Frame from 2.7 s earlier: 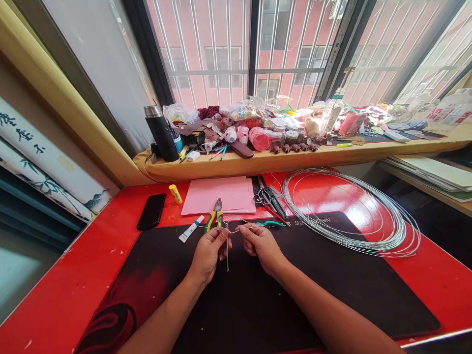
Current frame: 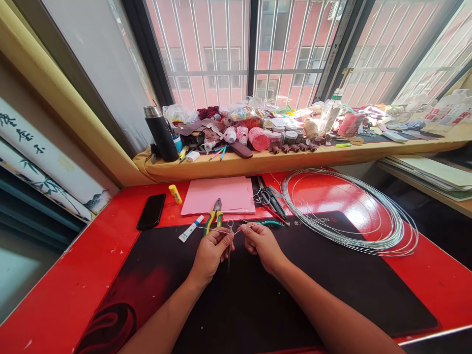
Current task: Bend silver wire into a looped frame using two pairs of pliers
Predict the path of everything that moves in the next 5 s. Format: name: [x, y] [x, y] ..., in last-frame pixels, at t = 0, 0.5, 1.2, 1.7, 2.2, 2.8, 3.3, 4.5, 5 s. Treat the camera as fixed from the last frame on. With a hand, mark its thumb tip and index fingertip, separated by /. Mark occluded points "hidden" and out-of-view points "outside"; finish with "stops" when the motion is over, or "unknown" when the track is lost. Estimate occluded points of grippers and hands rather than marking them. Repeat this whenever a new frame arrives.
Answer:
thin bent silver wire piece: [235, 232] [235, 233] [236, 233] [236, 233] [235, 232] [234, 231] [235, 231] [225, 230] [226, 231]
right hand: [241, 224]/[241, 232] [241, 224]/[241, 233] [242, 224]/[242, 233] [242, 224]/[242, 232] [241, 224]/[240, 231] [242, 224]/[240, 229] [242, 224]/[241, 234] [238, 236]/[234, 238] [239, 237]/[233, 241]

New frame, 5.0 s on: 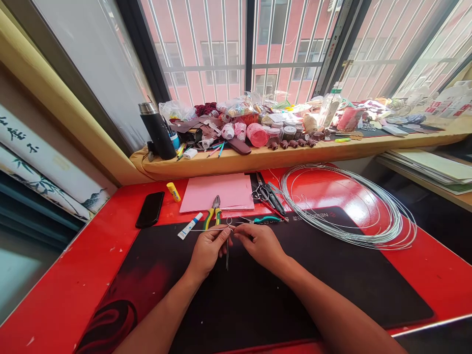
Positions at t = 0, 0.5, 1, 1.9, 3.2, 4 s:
left hand: [231, 228]/[236, 228] [231, 228]/[236, 227] [231, 228]/[236, 227] [222, 221]/[228, 221] [228, 225]/[233, 226] [229, 226]/[235, 227]
right hand: [238, 234]/[231, 238] [237, 233]/[233, 235] [237, 234]/[231, 237] [251, 212]/[249, 215] [237, 232]/[231, 226] [235, 233]/[232, 238]

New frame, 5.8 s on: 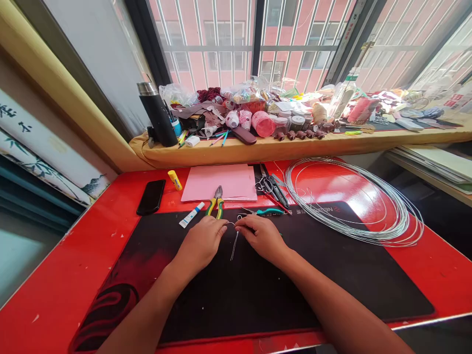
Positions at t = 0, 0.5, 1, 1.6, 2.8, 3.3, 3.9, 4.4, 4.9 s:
thin bent silver wire piece: [229, 223] [233, 229] [232, 233] [229, 234] [227, 239] [228, 246] [228, 246] [231, 247] [226, 214]
left hand: [224, 224]/[229, 223] [225, 230]/[232, 228] [222, 235]/[225, 241] [216, 236]/[224, 234] [224, 235]/[225, 245] [226, 243]/[226, 253] [225, 244]/[224, 257] [226, 245]/[227, 257] [217, 224]/[224, 225]
right hand: [237, 228]/[233, 228] [235, 233]/[232, 232] [234, 235]/[229, 232] [230, 234]/[224, 239] [233, 240]/[224, 242] [232, 244]/[230, 246] [232, 244]/[230, 249] [234, 245]/[232, 249] [259, 229]/[254, 209]

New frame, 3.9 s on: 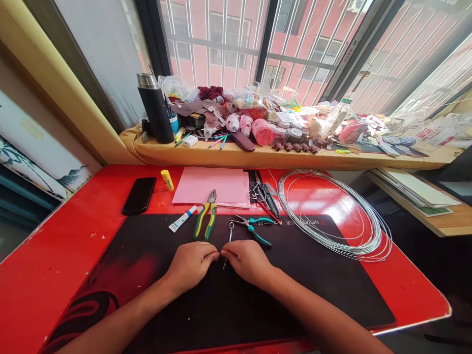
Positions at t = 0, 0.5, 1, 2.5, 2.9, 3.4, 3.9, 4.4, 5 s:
thin bent silver wire piece: [220, 254] [223, 255] [221, 222] [224, 214] stops
teal-handled needle-nose pliers: [253, 225] [253, 225] [248, 225] [239, 243] [240, 241] [240, 237] stops
left hand: [216, 253]/[215, 265] [218, 253]/[217, 265] [211, 233]/[217, 233] [218, 216]/[224, 216] [218, 220]/[221, 221] [226, 221]/[225, 224] [226, 221]/[222, 226] [226, 223]/[221, 228] [223, 219]/[225, 231]
right hand: [224, 253]/[221, 257] [226, 253]/[223, 257] [250, 237]/[247, 218] [241, 251]/[227, 244] [240, 247]/[231, 243] [237, 245]/[232, 236] [238, 244]/[235, 239] [239, 243]/[237, 242] [238, 242]/[244, 252]

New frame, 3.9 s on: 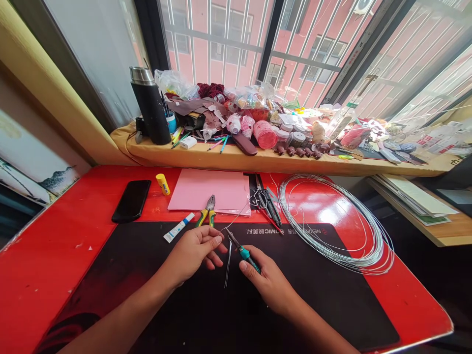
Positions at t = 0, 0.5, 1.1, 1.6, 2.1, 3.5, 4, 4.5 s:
left hand: [227, 235]/[222, 239] [227, 238]/[221, 240] [224, 233]/[225, 245] [218, 234]/[221, 241] [228, 239]/[225, 250] [227, 239]/[229, 250] [226, 241]/[224, 255] [226, 239]/[225, 255]
right hand: [240, 261]/[235, 252] [241, 260]/[238, 256] [239, 258]/[245, 267] [238, 253]/[243, 259] [242, 260]/[247, 264] [242, 265]/[247, 268] [244, 265]/[246, 268] [244, 264]/[250, 271]

